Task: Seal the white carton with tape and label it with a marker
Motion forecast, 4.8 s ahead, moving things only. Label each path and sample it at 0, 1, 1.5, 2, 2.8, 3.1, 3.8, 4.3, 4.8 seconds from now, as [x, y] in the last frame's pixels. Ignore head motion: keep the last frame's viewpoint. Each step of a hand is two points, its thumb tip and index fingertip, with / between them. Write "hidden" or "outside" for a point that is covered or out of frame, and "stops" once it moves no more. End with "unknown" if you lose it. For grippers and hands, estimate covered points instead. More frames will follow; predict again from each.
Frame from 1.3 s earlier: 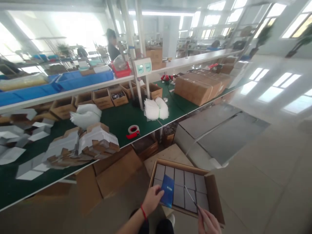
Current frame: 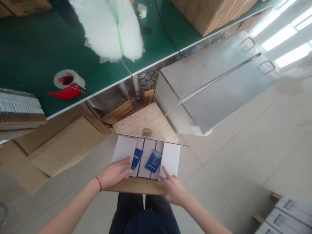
white cardboard carton: [145, 161] [146, 158] [144, 158] [144, 156] [148, 162] [152, 162] [152, 163] [147, 161] [136, 157]
left hand: [132, 171]/[133, 165] [122, 161]/[118, 157] [156, 153]/[156, 142] [156, 151]/[157, 140] [84, 156]/[92, 162] unknown
right hand: [165, 197]/[159, 179] [157, 163]/[155, 154] [168, 167]/[166, 158] [175, 142]/[178, 140] [171, 147]/[182, 145] [171, 148]/[182, 146] [173, 149]/[184, 146] [173, 148]/[183, 146] [140, 121]/[149, 116]

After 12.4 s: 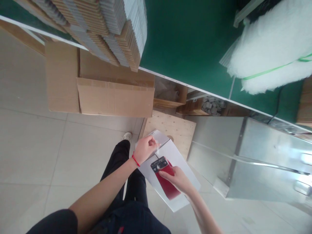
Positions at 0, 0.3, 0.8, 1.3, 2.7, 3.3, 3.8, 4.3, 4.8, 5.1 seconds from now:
red tape dispenser: [166, 177] [165, 178] [167, 179] [168, 181] [133, 154] [146, 146] [177, 187] [171, 186] stops
left hand: [160, 145]/[155, 147] [156, 148]/[155, 146] [162, 148]/[158, 145] [151, 150]/[149, 150] [163, 177]/[170, 168] [162, 177]/[170, 166] [160, 170]/[167, 162] [153, 152]/[157, 157] [165, 162]/[161, 165] [166, 157]/[158, 156]
right hand: [159, 171]/[165, 179] [158, 173]/[161, 177] [160, 176]/[162, 178] [163, 179]/[165, 179] [123, 144]/[128, 150] [141, 140]/[144, 145] [173, 193]/[169, 181] [166, 191]/[166, 186] [168, 192]/[168, 190] [165, 185]/[166, 184]

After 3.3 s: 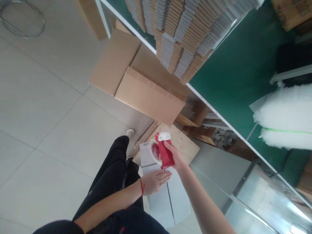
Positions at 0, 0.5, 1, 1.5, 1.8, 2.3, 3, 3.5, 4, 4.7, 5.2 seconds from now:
red tape dispenser: [163, 150] [182, 202] [173, 199] [174, 199] [173, 198] [171, 191] [172, 192] [171, 193] [172, 192] [169, 183] [169, 175]
left hand: [162, 186]/[174, 179] [162, 179]/[172, 173] [168, 158]/[167, 165] [174, 173]/[169, 174] [180, 168]/[172, 164] [170, 157]/[169, 151] [178, 154]/[169, 159] [174, 166]/[167, 165] [175, 157]/[170, 164] [176, 150]/[172, 156] [193, 213]/[182, 219]
right hand: [162, 142]/[160, 148] [180, 206]/[172, 193] [169, 202]/[166, 197] [170, 204]/[168, 202] [170, 196]/[167, 195] [167, 186]/[166, 190] [168, 187]/[168, 195] [168, 190]/[165, 191] [169, 186]/[165, 189] [164, 174]/[167, 184] [166, 164]/[165, 174]

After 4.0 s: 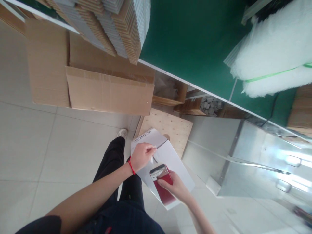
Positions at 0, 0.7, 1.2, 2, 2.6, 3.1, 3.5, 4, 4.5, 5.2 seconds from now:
red tape dispenser: [163, 183] [158, 176] [157, 167] [164, 175] [165, 175] [165, 175] [162, 181] [164, 182] [167, 183] [165, 186]
scrap of clear tape: hidden hidden [164, 203] [107, 165] [109, 178] [107, 176] [104, 179] stops
left hand: [157, 149]/[153, 158] [149, 145]/[148, 152] [167, 212]/[162, 217] [109, 186]/[107, 170] [110, 177]/[106, 177] [105, 168]/[103, 171] [158, 155]/[155, 160] [160, 155]/[157, 159] [162, 150]/[155, 155] [146, 125]/[142, 133]
right hand: [157, 180]/[158, 181] [151, 169]/[157, 177] [151, 159]/[153, 168] [158, 161]/[155, 167] [158, 162]/[157, 170] [158, 163]/[158, 171] [155, 172]/[161, 181] [159, 183]/[163, 184] [162, 184]/[169, 187] [158, 180]/[166, 189]

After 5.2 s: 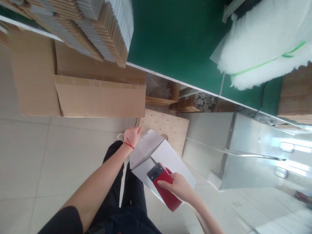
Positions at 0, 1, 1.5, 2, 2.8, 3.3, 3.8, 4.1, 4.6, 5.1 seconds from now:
red tape dispenser: [165, 186] [159, 178] [159, 176] [160, 178] [188, 199] [198, 211] [204, 216] [209, 221] stops
left hand: [141, 127]/[139, 135] [148, 137]/[146, 139] [143, 167]/[153, 146] [149, 163]/[160, 152] [147, 161]/[159, 148] [151, 164]/[162, 161] [166, 186]/[177, 173] [173, 195]/[182, 181] [181, 198]/[191, 186] [180, 197]/[195, 190]
right hand: [157, 181]/[166, 189] [152, 170]/[157, 179] [153, 170]/[157, 177] [156, 173]/[161, 180] [182, 196]/[188, 200] [194, 208]/[199, 213] [199, 213]/[204, 218] [205, 219]/[209, 224] stops

